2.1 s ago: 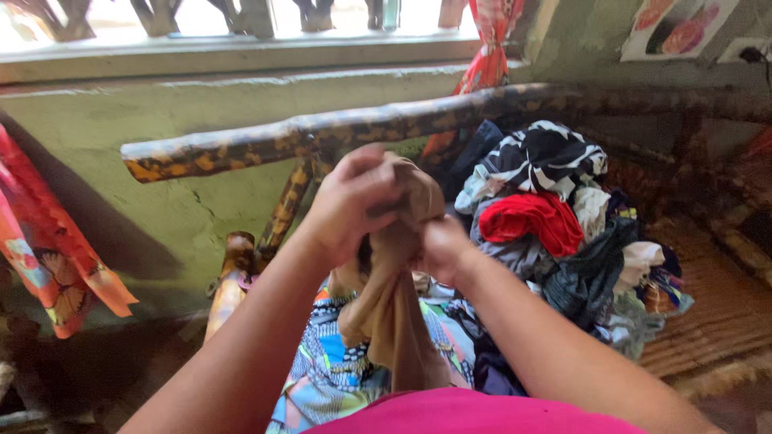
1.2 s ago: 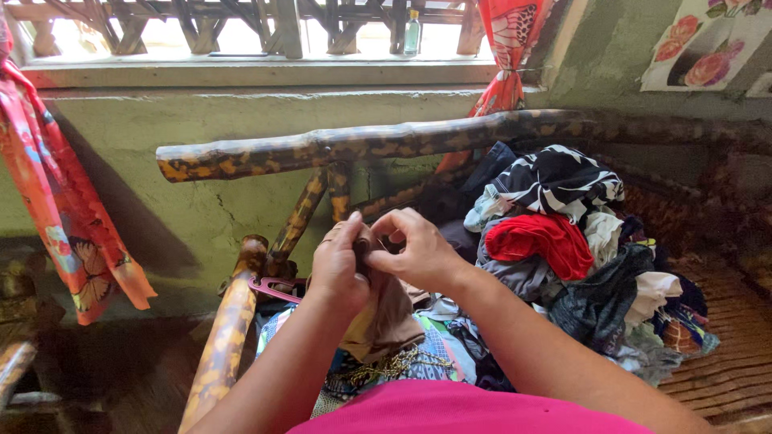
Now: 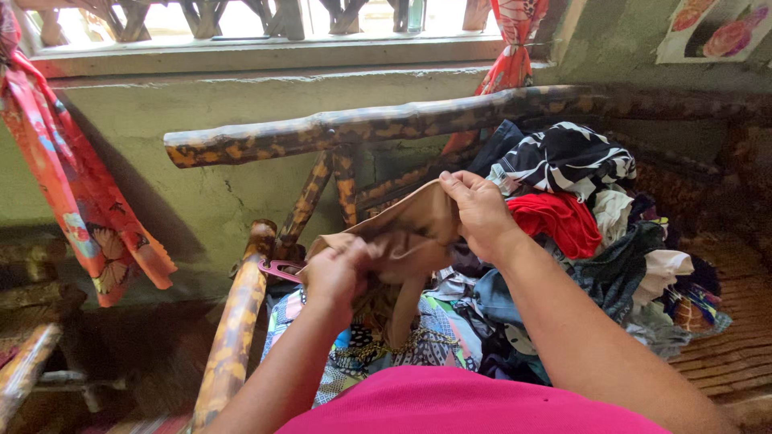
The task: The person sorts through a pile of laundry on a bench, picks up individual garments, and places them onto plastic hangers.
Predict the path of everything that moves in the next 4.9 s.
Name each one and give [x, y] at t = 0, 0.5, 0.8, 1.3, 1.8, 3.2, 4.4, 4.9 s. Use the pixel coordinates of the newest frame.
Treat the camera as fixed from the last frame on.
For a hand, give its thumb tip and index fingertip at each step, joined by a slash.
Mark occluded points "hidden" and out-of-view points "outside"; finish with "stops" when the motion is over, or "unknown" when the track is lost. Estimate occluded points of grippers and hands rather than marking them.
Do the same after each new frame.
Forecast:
tan brown garment: [402, 245] [429, 291] [419, 284] [407, 286] [395, 281] [368, 301] [364, 314] [362, 302]
left hand: [377, 245]/[374, 251] [432, 242]/[427, 226] [421, 221]/[420, 219] [422, 230]/[414, 226] [381, 204]/[389, 204] [340, 252]/[350, 247] [349, 275]/[344, 270] [353, 269]/[355, 252]
right hand: [443, 177]/[437, 187] [425, 205]/[425, 221] [426, 238]/[429, 229] [418, 208]/[408, 219] [404, 231]/[396, 230] [357, 264]/[348, 254] [352, 275]/[338, 263] [354, 253]/[342, 255]

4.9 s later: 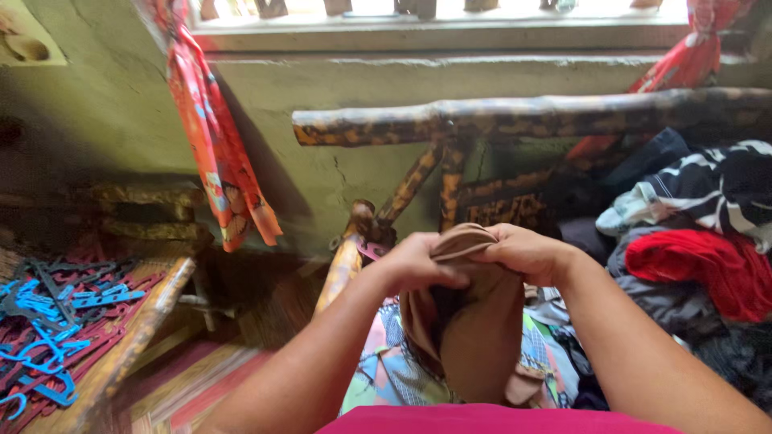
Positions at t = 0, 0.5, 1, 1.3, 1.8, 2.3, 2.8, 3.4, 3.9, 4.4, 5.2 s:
tan brown garment: [468, 313] [477, 306] [490, 303] [484, 301] [494, 303] [486, 314] [484, 316] [478, 318] [483, 314] [485, 313] [463, 330]
left hand: [465, 278]/[468, 258] [482, 281]/[474, 264] [496, 261]/[495, 253] [472, 255]/[483, 248] [476, 251]/[479, 250] [473, 288]/[469, 273] [495, 268]/[500, 258] [479, 276]/[474, 272] [491, 290]/[484, 287] [508, 297]/[494, 302] [468, 246]/[490, 261]
right hand: [467, 259]/[453, 258] [480, 271]/[473, 268] [491, 267]/[478, 258] [492, 260]/[478, 249] [505, 240]/[491, 237] [502, 256]/[485, 254] [498, 274]/[486, 263] [488, 290]/[479, 276] [497, 244]/[479, 244] [494, 238]/[484, 234] [490, 254]/[481, 239]

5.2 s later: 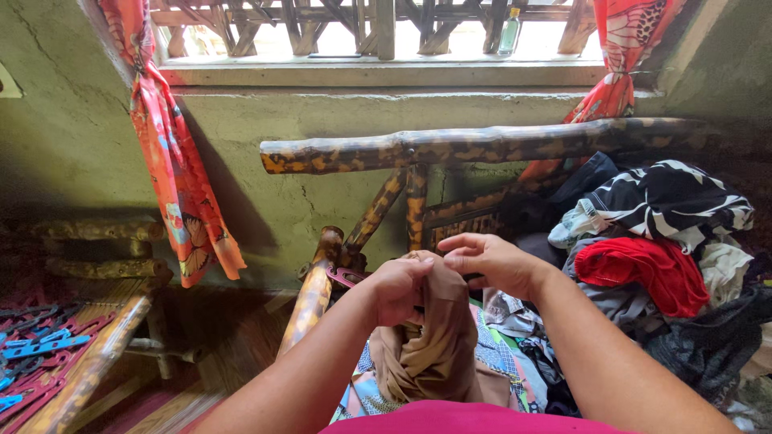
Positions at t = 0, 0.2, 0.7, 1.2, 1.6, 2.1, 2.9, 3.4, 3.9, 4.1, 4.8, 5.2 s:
tan brown garment: [429, 338] [431, 334] [432, 339] [430, 343] [444, 325] [466, 330] [480, 331] [486, 330] [475, 326] [473, 324] [472, 319] [474, 329]
left hand: [429, 257]/[450, 270] [432, 258]/[453, 271] [437, 267]/[454, 281] [438, 263]/[441, 279] [470, 279]/[474, 268] [473, 250]/[496, 251] [496, 225]/[523, 238] [519, 302]/[518, 305] [476, 226]/[494, 217] [473, 226]/[483, 216] [492, 240]/[503, 244] [489, 281]/[495, 279]
right hand: [449, 262]/[440, 250] [450, 276]/[438, 253] [458, 299]/[433, 267] [457, 308]/[451, 303] [472, 240]/[470, 255] [506, 248]/[503, 262] [509, 253]/[498, 234] [547, 228]/[536, 228] [523, 236]/[486, 246] [500, 267]/[479, 263] [503, 290]/[485, 283] [499, 261]/[480, 258]

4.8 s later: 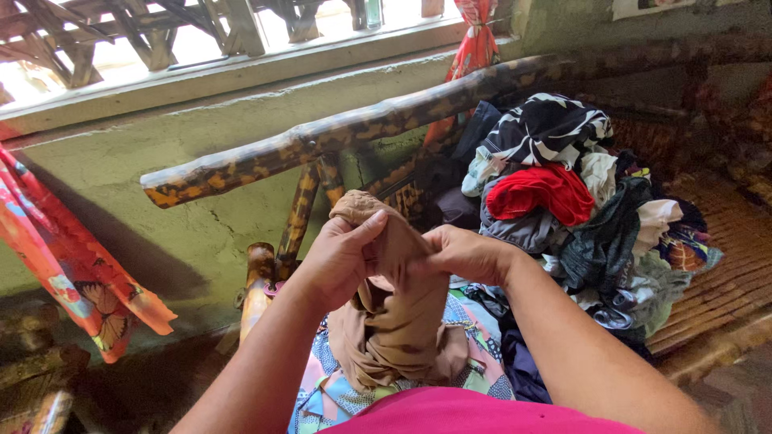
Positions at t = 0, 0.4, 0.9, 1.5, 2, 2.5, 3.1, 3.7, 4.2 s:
tan brown garment: [391, 299] [395, 308] [373, 303] [353, 319] [341, 313] [344, 310] [336, 305] [309, 287] [330, 308]
left hand: [385, 220]/[398, 220] [397, 258]/[404, 254] [359, 223]/[370, 226] [344, 267]/[351, 258] [328, 267]/[344, 254] [281, 235]/[314, 228] [256, 225]/[310, 198] [118, 133]/[266, 152] [266, 205]/[274, 203]
right hand: [411, 262]/[396, 261] [400, 237]/[385, 239] [394, 255]/[378, 252] [374, 263]/[360, 268] [360, 238]/[346, 247] [360, 264]/[346, 262] [351, 226]/[344, 213] [357, 277]/[363, 231] [362, 226]/[360, 223]

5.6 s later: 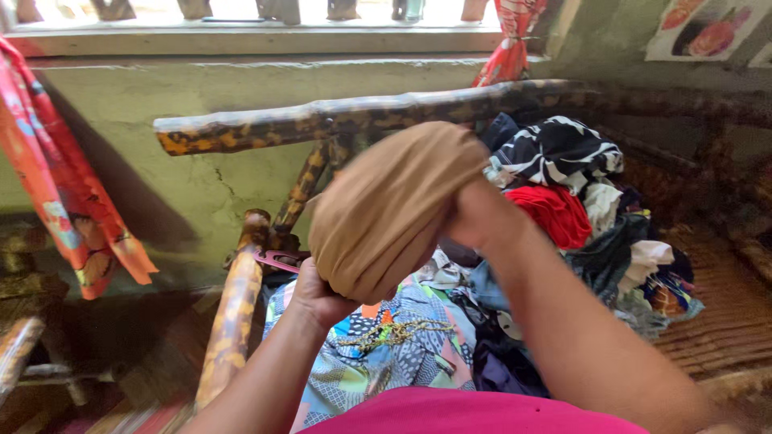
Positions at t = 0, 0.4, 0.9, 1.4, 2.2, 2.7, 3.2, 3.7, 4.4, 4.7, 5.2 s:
tan brown garment: [392, 211] [528, 214] [688, 74] [611, 142] [607, 184] stops
multicolored patchwork-print pants: [380, 344] [380, 344] [380, 344] [380, 344] [380, 344] [356, 341] [343, 316] [343, 197] [372, 280] [375, 298] [370, 322]
black plastic hanger: hidden hidden [319, 296] [319, 296] [319, 296] [358, 263] [389, 247] [410, 63] [381, 169] [371, 182] [341, 185]
left hand: [338, 242]/[366, 233] [444, 201]/[486, 195] [482, 246]/[500, 255] [458, 263]/[472, 272] [287, 332]/[261, 317] [325, 288]/[322, 271] [344, 268]/[349, 247] [296, 79]/[296, 52] [374, 235]/[367, 193] [343, 203]/[368, 203] [319, 197]/[340, 200]
right hand: [441, 147]/[408, 152] [551, 209]/[499, 224] [771, 57]/[738, 42] [559, 172]/[557, 174] [450, 269]/[448, 269] [405, 295]/[408, 279] [389, 247]/[388, 235] [430, 58]/[451, 23] [421, 172]/[412, 181] [399, 218]/[397, 204] [409, 283]/[387, 264]

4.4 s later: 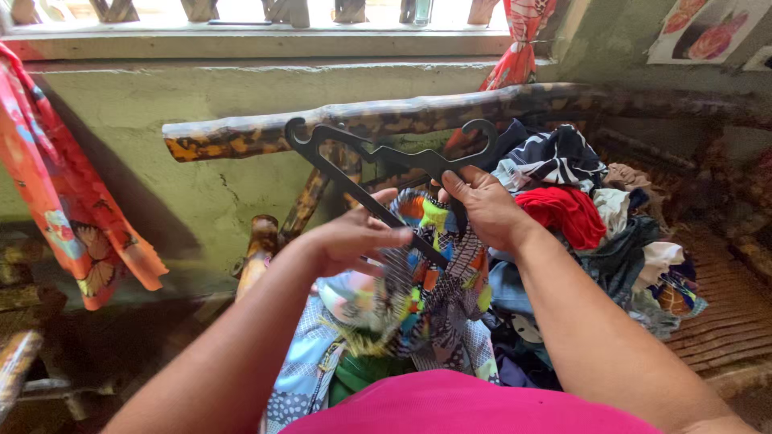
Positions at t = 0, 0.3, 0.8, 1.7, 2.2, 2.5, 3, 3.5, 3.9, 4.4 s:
multicolored patchwork-print pants: [416, 283] [424, 301] [412, 327] [377, 321] [383, 293] [408, 314] [385, 318] [394, 305] [391, 305] [384, 303]
black plastic hanger: [398, 171] [389, 185] [359, 187] outside hidden hidden hidden hidden hidden hidden
left hand: [404, 238]/[391, 195] [373, 205]/[394, 206] [348, 199]/[365, 202] outside [383, 260]/[369, 235] [359, 241]/[363, 241] [381, 265]/[370, 249] [370, 235]/[379, 232] [392, 268]/[369, 250] [382, 247]/[386, 238]
right hand: [449, 174]/[438, 183] [428, 220]/[423, 206] [437, 286]/[412, 267] [391, 261]/[372, 259] [424, 223]/[396, 205] [467, 246]/[446, 218] [396, 251]/[384, 249] [392, 244]/[376, 236] [397, 236]/[390, 230] [381, 266]/[376, 258]

